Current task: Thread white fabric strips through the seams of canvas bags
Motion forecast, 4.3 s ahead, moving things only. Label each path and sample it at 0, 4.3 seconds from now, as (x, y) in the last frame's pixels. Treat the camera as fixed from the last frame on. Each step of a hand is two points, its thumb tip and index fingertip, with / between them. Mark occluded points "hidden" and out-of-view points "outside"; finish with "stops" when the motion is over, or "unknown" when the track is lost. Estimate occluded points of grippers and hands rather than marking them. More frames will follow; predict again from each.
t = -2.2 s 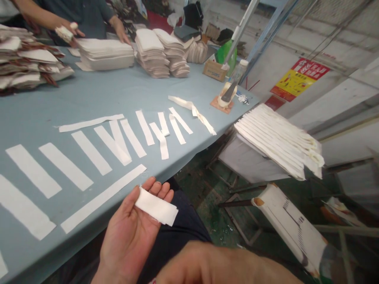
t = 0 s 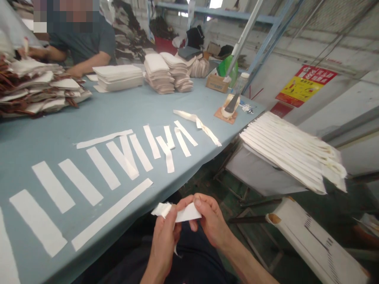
bunch of white fabric strips: (176, 212) (147, 226)
left hand: (176, 204)/(179, 220) (135, 198)/(154, 189)
right hand: (193, 196)/(184, 215) (174, 178)/(176, 175)

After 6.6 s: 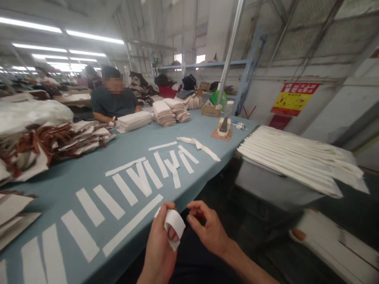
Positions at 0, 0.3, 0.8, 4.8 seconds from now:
bunch of white fabric strips: (174, 222) (177, 220) (182, 221) (173, 232)
left hand: (170, 200)/(174, 207) (170, 200)/(177, 208) (173, 204)/(182, 219) (171, 214)/(183, 210)
right hand: (186, 215)/(187, 209) (184, 215)/(182, 201) (175, 218)/(177, 223) (180, 175)/(182, 177)

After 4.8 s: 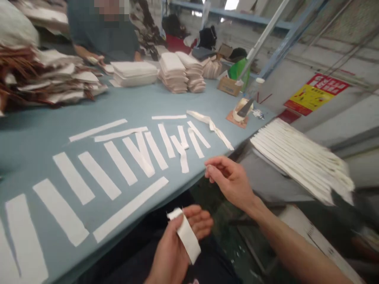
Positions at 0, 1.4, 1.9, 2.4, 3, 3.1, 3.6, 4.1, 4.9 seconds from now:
bunch of white fabric strips: (186, 235) (214, 210) (210, 209) (212, 215) (215, 212) (214, 213) (220, 219) (222, 213) (216, 213)
left hand: (183, 211)/(198, 207) (214, 196)/(211, 194) (197, 195)/(209, 193) (196, 199)/(206, 192) (205, 197)/(209, 196) (212, 198)/(210, 197) (221, 204)/(216, 204) (221, 202)/(218, 205) (216, 205)/(213, 201)
right hand: (206, 168)/(205, 170) (237, 216)/(228, 242) (271, 243)/(250, 283) unknown

